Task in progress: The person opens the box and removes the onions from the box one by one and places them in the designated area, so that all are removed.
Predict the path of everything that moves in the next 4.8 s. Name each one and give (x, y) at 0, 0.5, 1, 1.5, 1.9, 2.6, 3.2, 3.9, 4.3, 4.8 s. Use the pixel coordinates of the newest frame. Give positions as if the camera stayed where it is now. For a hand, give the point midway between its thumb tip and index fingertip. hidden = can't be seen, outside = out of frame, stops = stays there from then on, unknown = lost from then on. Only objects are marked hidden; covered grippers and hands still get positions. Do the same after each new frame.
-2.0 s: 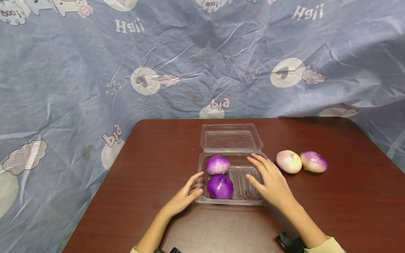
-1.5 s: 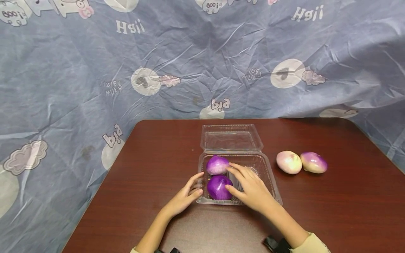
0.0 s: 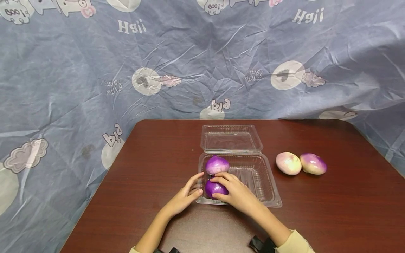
purple onion: (218, 188) (218, 187) (220, 188) (236, 182) (254, 174) (287, 162) (316, 156) (316, 161) (307, 176) (300, 185)
right hand: (216, 188) (217, 187) (220, 191) (236, 186) (255, 178) (286, 162) (317, 154) (318, 158) (307, 173) (300, 183)

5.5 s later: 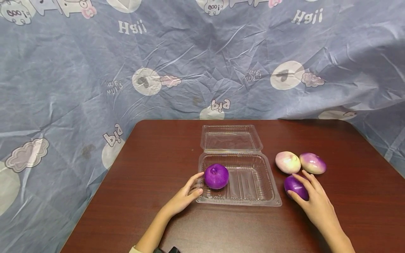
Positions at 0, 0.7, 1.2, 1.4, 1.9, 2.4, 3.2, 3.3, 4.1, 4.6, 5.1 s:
purple onion with pale base: (216, 176) (216, 176) (216, 176) (216, 176) (216, 176) (216, 176) (215, 176) (215, 176) (217, 174) (221, 172) (229, 174)
right hand: (296, 182) (289, 176) (267, 171) (258, 171) (232, 171) (219, 176) (216, 175) (217, 175) (219, 172) (223, 173) (232, 174)

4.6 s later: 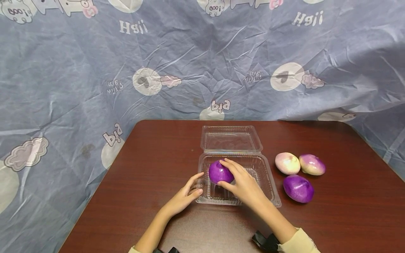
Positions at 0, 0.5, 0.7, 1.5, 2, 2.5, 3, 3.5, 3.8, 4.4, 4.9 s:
purple onion with pale base: (221, 173) (229, 175) (233, 175) (252, 176) (267, 173) (289, 166) (310, 167) (325, 175) (325, 182) (320, 185) (321, 185)
right hand: (223, 173) (232, 175) (235, 176) (255, 179) (271, 173) (295, 164) (316, 163) (334, 171) (334, 178) (329, 182) (333, 179)

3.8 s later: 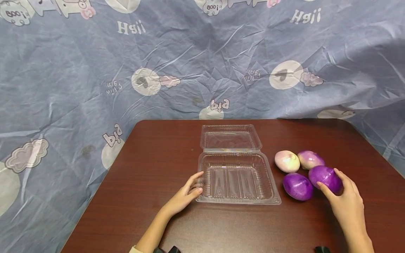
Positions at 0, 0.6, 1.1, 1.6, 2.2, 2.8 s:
right hand: (333, 176) (329, 179) (332, 176) (323, 165) (300, 154) (289, 154)

